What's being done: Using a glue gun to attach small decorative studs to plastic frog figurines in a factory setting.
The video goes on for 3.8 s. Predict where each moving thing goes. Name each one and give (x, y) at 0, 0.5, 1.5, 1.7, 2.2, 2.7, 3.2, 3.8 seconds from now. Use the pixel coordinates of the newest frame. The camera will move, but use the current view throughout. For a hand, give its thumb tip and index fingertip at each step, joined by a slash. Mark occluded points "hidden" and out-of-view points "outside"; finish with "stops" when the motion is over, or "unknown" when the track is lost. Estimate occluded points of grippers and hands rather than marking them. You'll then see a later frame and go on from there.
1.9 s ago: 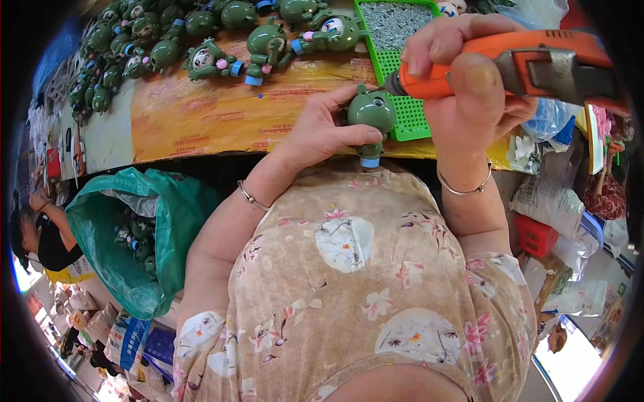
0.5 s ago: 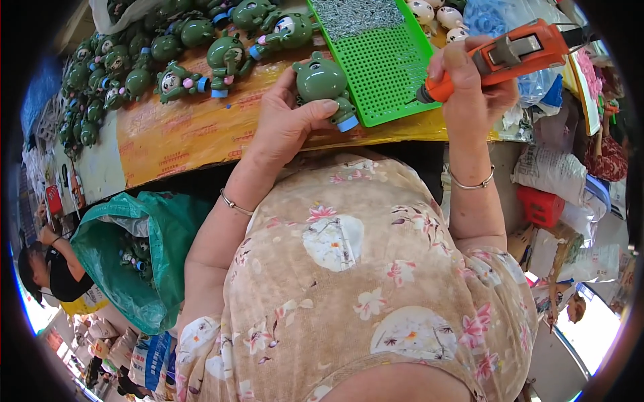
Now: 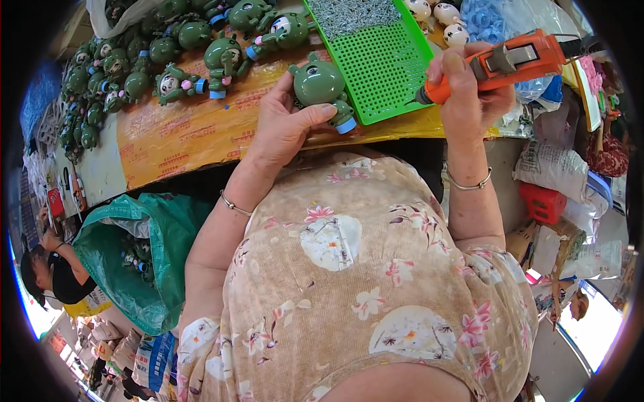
orange electric screwdriver: (498, 66) (509, 79) (493, 70) (498, 50) (500, 61) (500, 60) (523, 77) (459, 57)
left hand: (334, 108)/(321, 65) (333, 104)/(322, 68) (325, 100)/(318, 65) (325, 102)/(318, 67) (326, 104)/(314, 65) (328, 102)/(312, 63) (329, 100)/(316, 61) (333, 93)/(321, 63)
right hand: (451, 60)/(459, 51) (476, 88)/(472, 35) (449, 62)/(453, 29) (456, 44)/(459, 33) (458, 54)/(461, 46) (459, 49)/(461, 43) (495, 68)/(495, 37) (383, 103)/(393, 22)

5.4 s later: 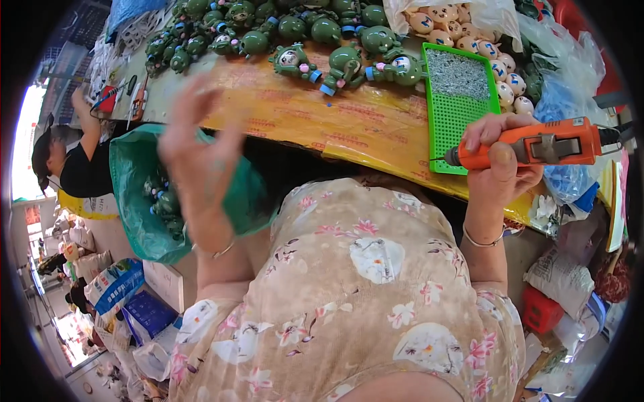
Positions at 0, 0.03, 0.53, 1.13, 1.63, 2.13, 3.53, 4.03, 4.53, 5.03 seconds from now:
orange electric screwdriver: (531, 146) (533, 146) (555, 188) (555, 163) (550, 165) (556, 172) (541, 132) (557, 150) (551, 144) (558, 149)
green figurine with blue cap: (343, 68) (343, 68) (362, 99) (385, 142) (401, 149) (408, 152) (414, 154) (411, 145) (412, 146) (416, 149)
left hand: (239, 110)/(209, 79) (266, 99)/(244, 69) (376, 109)/(370, 81) (382, 160)/(393, 123) (414, 164)/(411, 126) (415, 162)/(415, 123) (416, 167)/(424, 130) (414, 163)/(419, 120) (415, 162)/(419, 120) (420, 163)/(424, 123)
right hand: (497, 145)/(510, 114) (500, 147)/(513, 116) (534, 182)/(546, 160) (521, 151)/(532, 141) (518, 151)/(527, 145) (526, 155)/(536, 145) (496, 114)/(501, 101) (530, 133)/(538, 127) (523, 128)/(530, 124) (550, 143)/(553, 110)

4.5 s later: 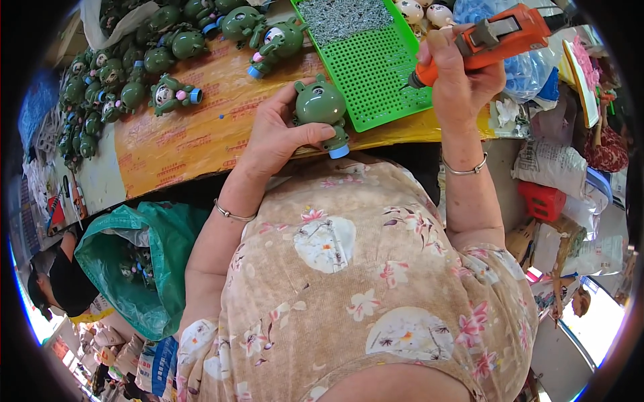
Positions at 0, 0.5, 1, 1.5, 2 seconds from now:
orange electric screwdriver: (485, 44) (497, 52) outside (419, 11) (490, 27)
green figurine with blue cap: (322, 113) (327, 113) (328, 114) (329, 117) (313, 93)
left hand: (332, 129)/(320, 80) (337, 127)/(326, 81) (341, 132)/(334, 90) (342, 136)/(336, 89) (325, 110)/(308, 67)
right hand: (440, 38)/(448, 29) (480, 47)/(468, 1) (284, 21)/outside (323, 30)/outside (449, 17)/(458, 17)

